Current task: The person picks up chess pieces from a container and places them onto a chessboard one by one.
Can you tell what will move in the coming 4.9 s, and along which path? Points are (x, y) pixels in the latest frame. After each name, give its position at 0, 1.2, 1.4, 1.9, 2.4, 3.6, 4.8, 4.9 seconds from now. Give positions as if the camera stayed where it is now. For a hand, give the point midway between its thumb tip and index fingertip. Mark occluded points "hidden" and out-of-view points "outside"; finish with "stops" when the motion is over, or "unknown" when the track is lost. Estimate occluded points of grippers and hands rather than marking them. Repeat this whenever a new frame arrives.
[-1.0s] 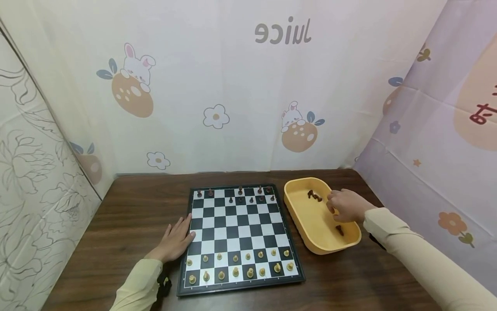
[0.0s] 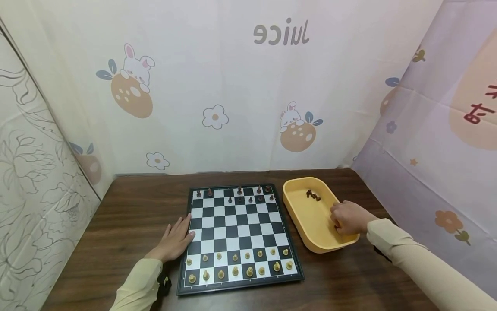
dark brown chess bishop: (337, 227) (337, 229) (337, 229) (332, 226) (329, 229) (328, 215) (304, 197) (303, 196)
right hand: (349, 228) (346, 229) (346, 230) (341, 228) (341, 230) (337, 217) (314, 200) (313, 199)

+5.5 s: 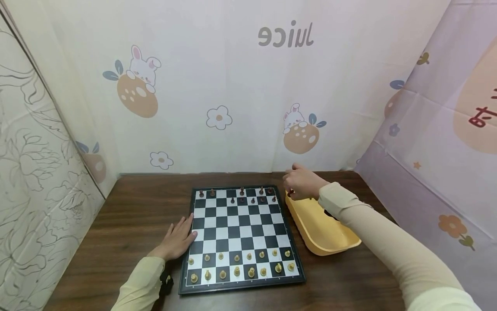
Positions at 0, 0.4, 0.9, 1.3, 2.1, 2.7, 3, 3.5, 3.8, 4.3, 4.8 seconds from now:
dark brown chess bishop: (290, 193) (283, 191) (274, 190) (266, 188) (254, 187) (251, 188) stops
right hand: (298, 195) (292, 194) (282, 192) (275, 190) (265, 189) (261, 190) (260, 190) (259, 190) (261, 190) (270, 184) (281, 180)

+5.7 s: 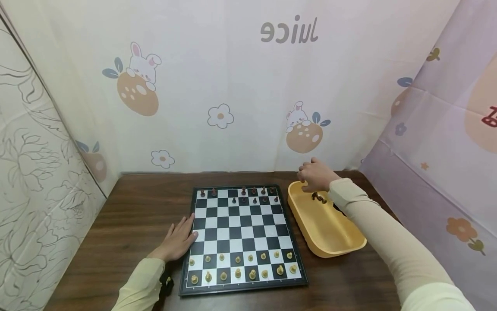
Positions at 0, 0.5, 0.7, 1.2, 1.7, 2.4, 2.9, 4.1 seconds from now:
right hand: (312, 186) (323, 192) (326, 194) (326, 196) (324, 196) (323, 195) (322, 196) (318, 191)

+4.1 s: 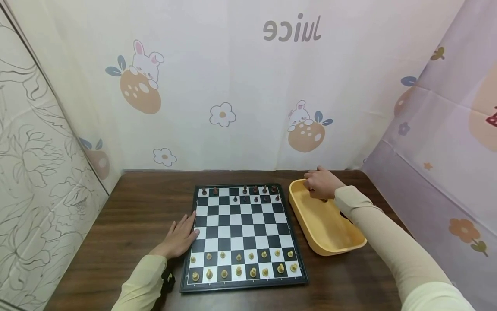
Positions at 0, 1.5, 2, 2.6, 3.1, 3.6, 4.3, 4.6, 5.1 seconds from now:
dark brown chess pawn: (311, 189) (282, 182) (273, 183) (259, 185) (250, 186) (240, 191) (228, 194) (223, 198) (224, 197)
right hand: (320, 191) (290, 183) (282, 183) (267, 185) (258, 189) (246, 193) (234, 198) (229, 200) (230, 200)

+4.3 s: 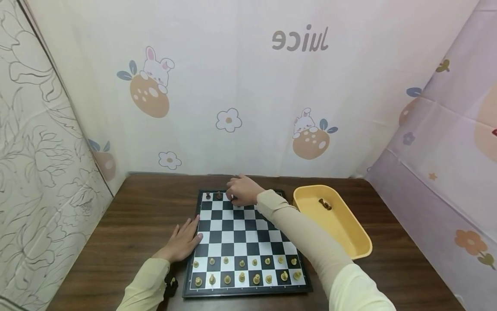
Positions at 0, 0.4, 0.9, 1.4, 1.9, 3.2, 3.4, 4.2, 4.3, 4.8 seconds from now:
right hand: (238, 202) (233, 204) (234, 204) (234, 205) (233, 205) (257, 194) (264, 192) (290, 187) (294, 187) (311, 187)

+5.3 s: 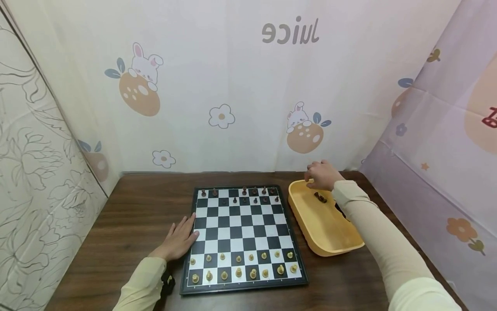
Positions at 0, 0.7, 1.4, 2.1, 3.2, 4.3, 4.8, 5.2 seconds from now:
dark brown chess piece: (318, 195) (318, 195) (318, 195) hidden (312, 196) (313, 191) (305, 188) (300, 186)
right hand: (315, 185) (321, 193) (329, 196) (328, 196) (324, 198) (322, 192) (314, 188) (309, 185)

